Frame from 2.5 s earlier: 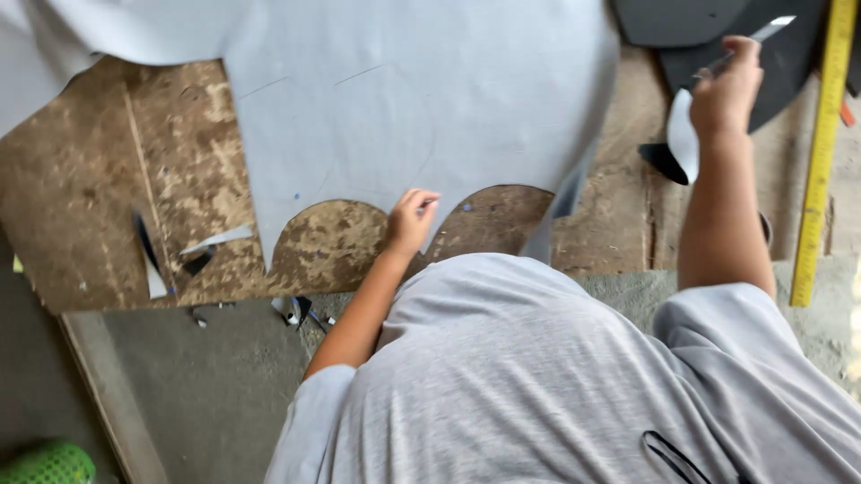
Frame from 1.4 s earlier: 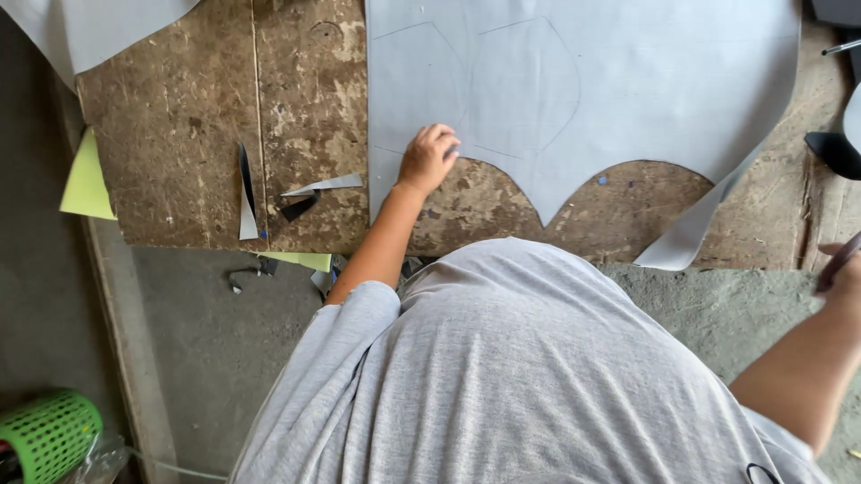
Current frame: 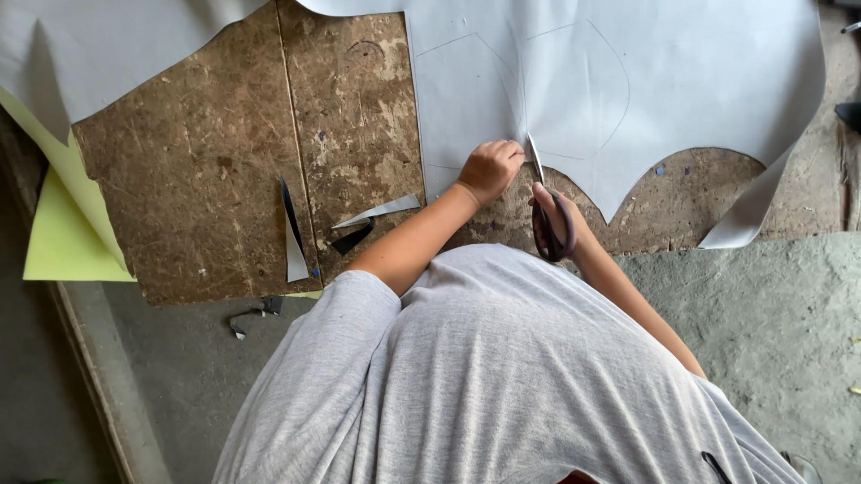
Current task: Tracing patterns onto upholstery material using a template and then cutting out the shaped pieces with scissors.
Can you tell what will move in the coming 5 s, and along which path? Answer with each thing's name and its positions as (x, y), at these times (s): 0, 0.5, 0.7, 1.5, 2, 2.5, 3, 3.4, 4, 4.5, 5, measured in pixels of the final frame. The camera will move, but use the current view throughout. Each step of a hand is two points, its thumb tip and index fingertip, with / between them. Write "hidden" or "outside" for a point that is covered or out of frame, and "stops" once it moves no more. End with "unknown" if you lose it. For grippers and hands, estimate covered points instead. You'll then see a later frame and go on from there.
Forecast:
dark-handled scissors: (545, 199) (539, 161) (538, 140) (540, 112) (525, 111) (523, 93) (517, 68) (507, 47) (506, 4) outside outside
large grey upholstery sheet: (605, 81) (603, 61) (605, 49) (604, 29) (592, 39) (587, 34) (575, 10) outside (562, 17) outside outside
left hand: (520, 157)/(520, 162) (521, 154)/(519, 156) (525, 147)/(520, 153) (501, 153)/(511, 113) (501, 155)/(516, 123) (503, 152)/(518, 126) (502, 147)/(517, 125) stops
right hand: (536, 180)/(530, 203) (531, 139)/(527, 163) (531, 117)/(530, 145) (529, 97)/(532, 127) (510, 99)/(518, 124) (508, 90)/(524, 110) (503, 76)/(524, 94) (497, 62)/(515, 76) (504, 32)/(528, 33) (508, 6)/(498, 11) (489, 14)/(483, 19)

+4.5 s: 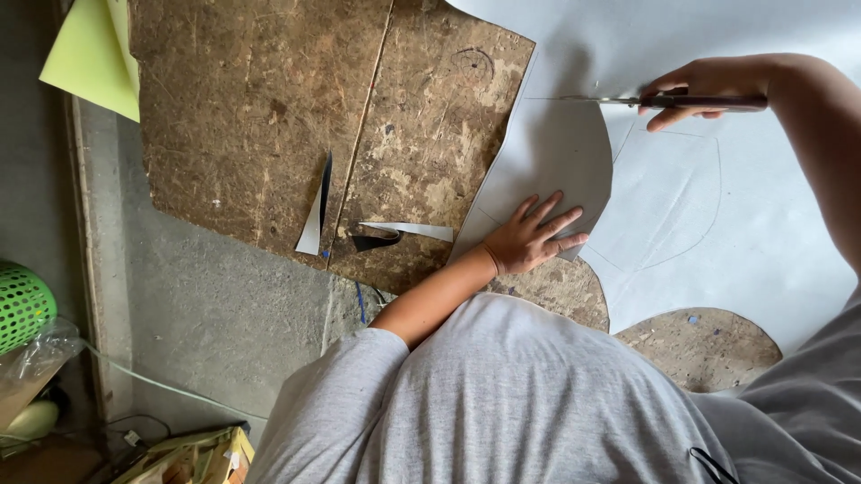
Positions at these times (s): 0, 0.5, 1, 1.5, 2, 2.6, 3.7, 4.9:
dark-handled scissors: (666, 102) (643, 99) (581, 111) (669, 289) outside outside (664, 376) (665, 376)
large grey upholstery sheet: (700, 175) (697, 172) (661, 119) stops
grey shaped upholstery piece: hidden hidden (552, 193) (644, 247) outside (663, 248) (651, 241) (658, 260)
left hand: (563, 246)/(585, 235) (563, 245)/(586, 237) (567, 243)/(594, 240) (629, 313)/(629, 300) (726, 449)/(730, 380) (631, 240)/(618, 199) (658, 308)/(681, 297) (668, 326)/(669, 325)
right hand: (651, 130)/(637, 118) (627, 129)/(617, 120) (568, 135)/(572, 132) (644, 277)/(660, 270) outside/(789, 475) outside/(846, 475) (680, 366)/(646, 357) (680, 363)/(646, 361)

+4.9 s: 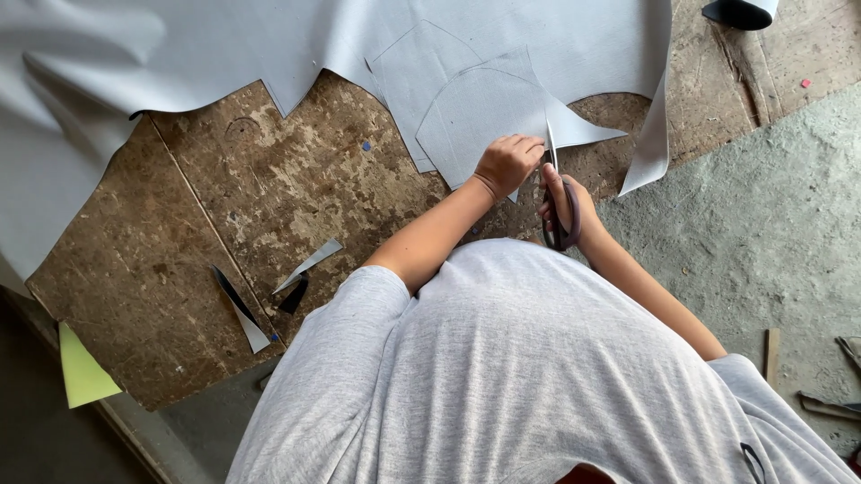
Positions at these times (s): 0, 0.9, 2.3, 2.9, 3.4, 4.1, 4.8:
dark-handled scissors: (556, 184) (553, 161) (556, 170) (559, 168) (552, 168) (549, 168) (560, 168)
left hand: (541, 151)/(541, 150) (538, 165)/(535, 163) (497, 173)/(517, 157) (497, 184)/(520, 172) (500, 198)/(520, 173) (517, 172)/(534, 141) (511, 186)/(536, 161)
right hand: (545, 164)/(541, 189) (541, 136)/(541, 164) (532, 156)/(540, 175) (535, 156)/(544, 176) (532, 149)/(534, 171) (533, 150)/(532, 169) (539, 154)/(544, 172)

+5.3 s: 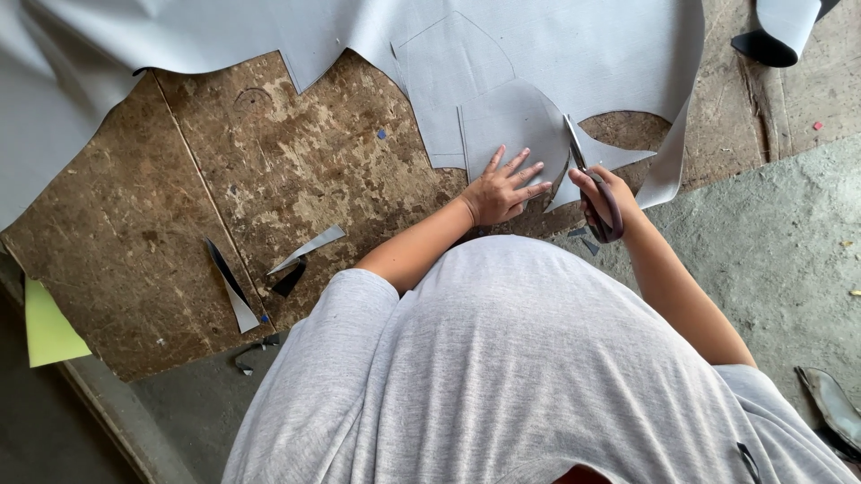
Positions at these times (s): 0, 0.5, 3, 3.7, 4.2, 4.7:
dark-handled scissors: (588, 179) (589, 173) (610, 139) stops
grey shaped upholstery piece: (514, 134) (519, 138) (568, 51) hidden hidden hidden
left hand: (524, 202)/(554, 185) (522, 206)/(555, 191) (527, 28)/(522, 15) outside (520, 161)/(537, 126) (538, 188)/(560, 147)

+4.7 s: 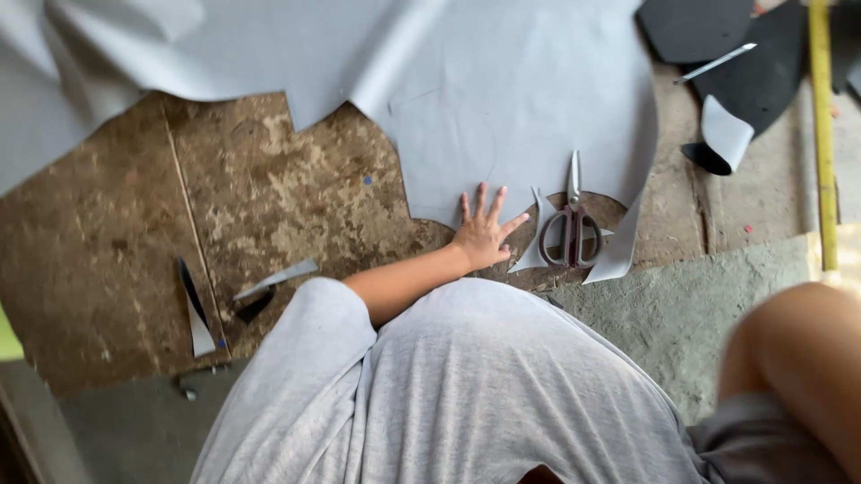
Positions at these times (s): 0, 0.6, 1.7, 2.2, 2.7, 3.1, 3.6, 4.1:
dark-handled scissors: (573, 215) (574, 239) (536, 284) (524, 248) (516, 221) (511, 203) (511, 178) (504, 157)
large grey upholstery sheet: (471, 81) (471, 106) (485, 132) (502, 121) (508, 104) (509, 107) (513, 101) (510, 91)
left hand: (505, 248)/(527, 215) (492, 226)/(492, 229) (497, 250)/(511, 235) (495, 253)/(508, 239) (480, 254)/(495, 240) stops
right hand: outside (578, 264)/(605, 235) (531, 274)/(517, 297) (515, 238)/(510, 266) (502, 216)/(504, 233) (498, 195)/(500, 212) (498, 172)/(498, 187) (489, 156)/(493, 169)

